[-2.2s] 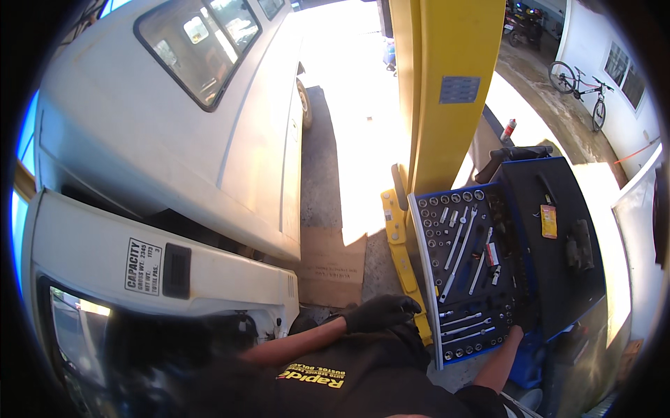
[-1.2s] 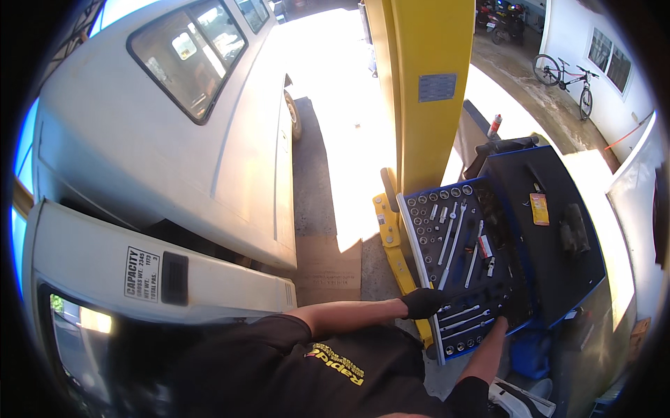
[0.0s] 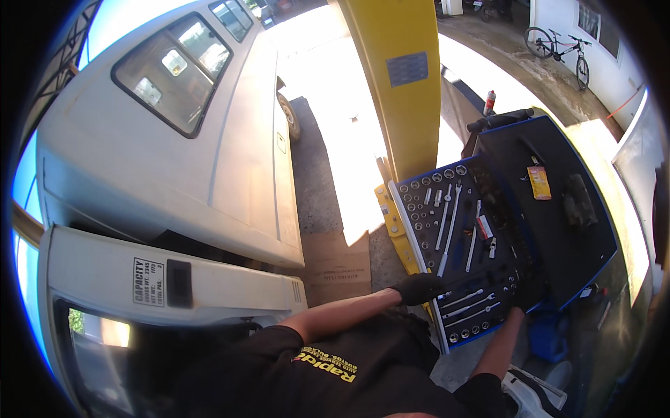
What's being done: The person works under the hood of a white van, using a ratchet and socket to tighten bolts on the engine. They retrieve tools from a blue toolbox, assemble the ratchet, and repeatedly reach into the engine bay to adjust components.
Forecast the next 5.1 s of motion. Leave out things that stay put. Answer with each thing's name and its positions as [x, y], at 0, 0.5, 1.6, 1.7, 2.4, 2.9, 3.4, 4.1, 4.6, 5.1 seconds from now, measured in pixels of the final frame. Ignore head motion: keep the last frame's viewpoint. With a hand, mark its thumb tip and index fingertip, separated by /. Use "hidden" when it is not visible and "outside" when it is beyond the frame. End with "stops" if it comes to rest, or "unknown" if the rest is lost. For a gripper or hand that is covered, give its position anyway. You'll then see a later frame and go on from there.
small chrome socket: hidden hidden [436, 274] [437, 272] [430, 280] [411, 264] [272, 309] [251, 414] outside hidden
chrome socket extension bar: hidden hidden hidden hidden hidden hidden hidden [252, 376] [268, 375] [254, 388]
small ratchet with dark handle: hidden hidden hidden hidden hidden hidden hidden [247, 368] [242, 376] [237, 386]
left hand: [441, 292]/[443, 288] [440, 293]/[441, 289] [411, 270]/[419, 261] [410, 271]/[418, 262] [414, 281]/[420, 272] [397, 268]/[400, 258] [266, 321]/[269, 313] [250, 414]/[250, 411] [243, 415]/[251, 416] [248, 410]/[250, 408]
right hand: [532, 269]/[537, 268] [526, 273]/[531, 271] [425, 278]/[430, 267] [427, 277]/[431, 264] [423, 290]/[431, 271] [413, 271]/[414, 259] [277, 304]/[279, 300] [250, 366]/[248, 363] [260, 368]/[261, 367] [253, 380]/[253, 383]

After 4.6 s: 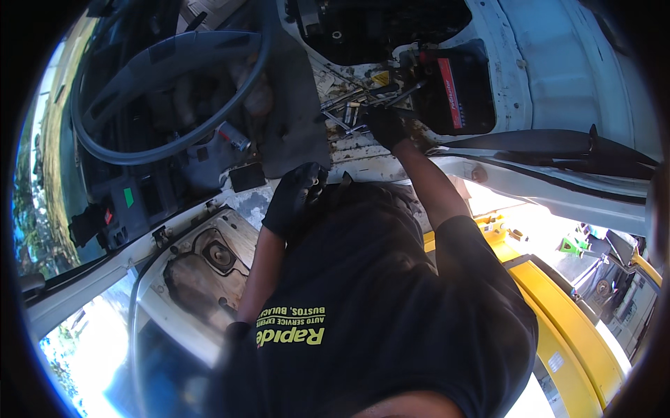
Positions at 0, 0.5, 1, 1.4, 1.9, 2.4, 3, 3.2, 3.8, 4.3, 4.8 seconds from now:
small chrome socket: [315, 182] hidden hidden hidden hidden hidden hidden hidden [340, 180] [365, 208] [367, 221]
chrome socket extension bar: [356, 129] [350, 136] [363, 187] [306, 172] [321, 182] [361, 227] [433, 205] [408, 219] [366, 186] [385, 218] [385, 227]
small ratchet with dark handle: [388, 142] [388, 162] [387, 190] [448, 156] [383, 126] [390, 133] stops
left hand: [323, 175]/[321, 182] [319, 155]/[318, 149] [344, 197]/[337, 186] [294, 190]/[287, 186] [303, 194]/[302, 205] [349, 220]/[339, 229] [332, 126]/[324, 131] [331, 125]/[326, 126] [328, 185]/[351, 167] [347, 205]/[372, 200] [347, 221]/[367, 216]
right hand: [369, 119]/[367, 116] [371, 144]/[361, 136] [381, 197]/[379, 185] [449, 159]/[441, 142] [384, 137]/[376, 128] [374, 230]/[365, 216] [446, 222]/[446, 211] [418, 229]/[419, 219] [385, 201]/[383, 183] [409, 238]/[401, 224] [405, 248]/[399, 229]

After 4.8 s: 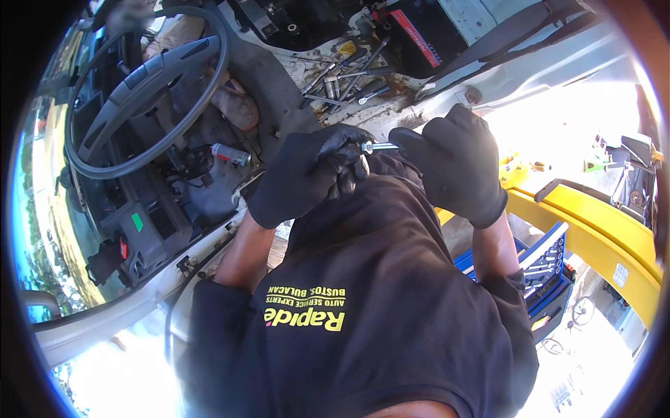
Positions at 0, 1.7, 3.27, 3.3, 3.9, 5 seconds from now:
small chrome socket: [366, 147] [390, 87] [359, 10] [360, 5] outside outside
chrome socket extension bar: [387, 146] [408, 95] [388, 12] [388, 7] outside outside
left hand: [345, 154]/[366, 144] [371, 92]/[377, 72] [348, 11]/[347, 5] [350, 7]/[349, 1] outside outside
right hand: [416, 159]/[399, 137] [421, 108]/[415, 99] [415, 14]/[407, 12] [413, 9]/[406, 7] outside outside

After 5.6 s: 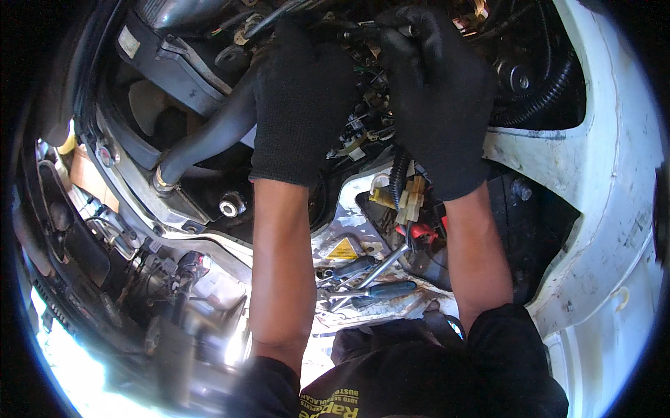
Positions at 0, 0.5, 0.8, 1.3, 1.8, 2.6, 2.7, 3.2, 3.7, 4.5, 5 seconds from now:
chrome socket extension bar: [382, 28] hidden hidden hidden hidden [367, 5] [370, 1] [377, 10] [380, 13] hidden hidden
left hand: [325, 64]/[319, 62] [154, 136]/[155, 118] [179, 109]/[172, 96] [168, 94]/[166, 89] [170, 96]/[170, 91] [177, 101]/[168, 91] stops
right hand: [395, 47]/[394, 17] [370, 26]/outside [323, 14]/outside [320, 58]/[295, 32] [310, 47]/[301, 24] [352, 25]/[355, 6] [355, 24]/[359, 8] [356, 30]/[357, 2] [356, 31]/[364, 19] [369, 33]/[363, 12] [356, 26]/[355, 8]

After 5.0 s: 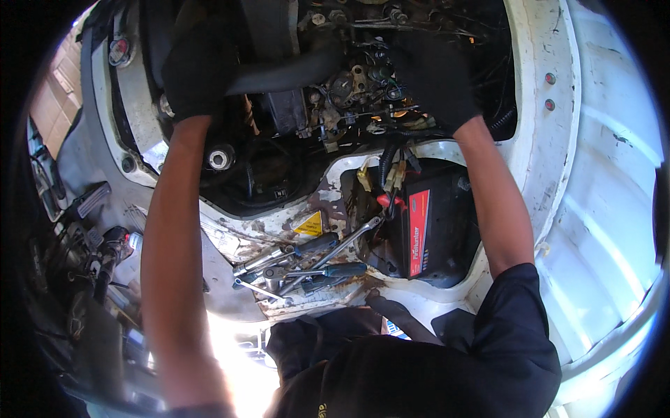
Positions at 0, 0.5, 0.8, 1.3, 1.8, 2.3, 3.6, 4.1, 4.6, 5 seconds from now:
small ratchet with dark handle: [322, 282] [322, 282] [322, 282] [322, 282] [322, 282] [322, 282] [322, 282] [322, 282] [317, 279] [317, 300]
left hand: [225, 39]/[223, 24] [332, 39]/[338, 19] [392, 59]/[406, 42] [399, 43]/[405, 23] [396, 46]/[404, 29] [386, 36]/[401, 23] unknown
right hand: [395, 54]/[397, 42] [402, 56]/[405, 38] [408, 53]/[413, 35] [412, 59]/[415, 45] [404, 60]/[406, 46] [399, 58]/[403, 44] unknown

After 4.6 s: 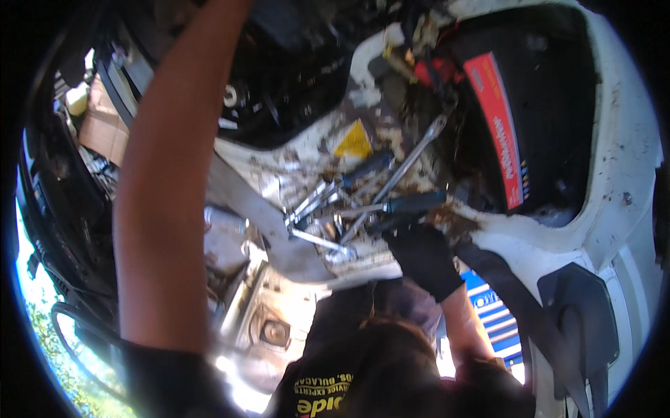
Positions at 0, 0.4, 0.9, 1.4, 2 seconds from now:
small ratchet with dark handle: [392, 224] [383, 248] [381, 73] outside hidden
right hand: [400, 243]/[394, 236] [392, 248]/[391, 238] outside outside outside

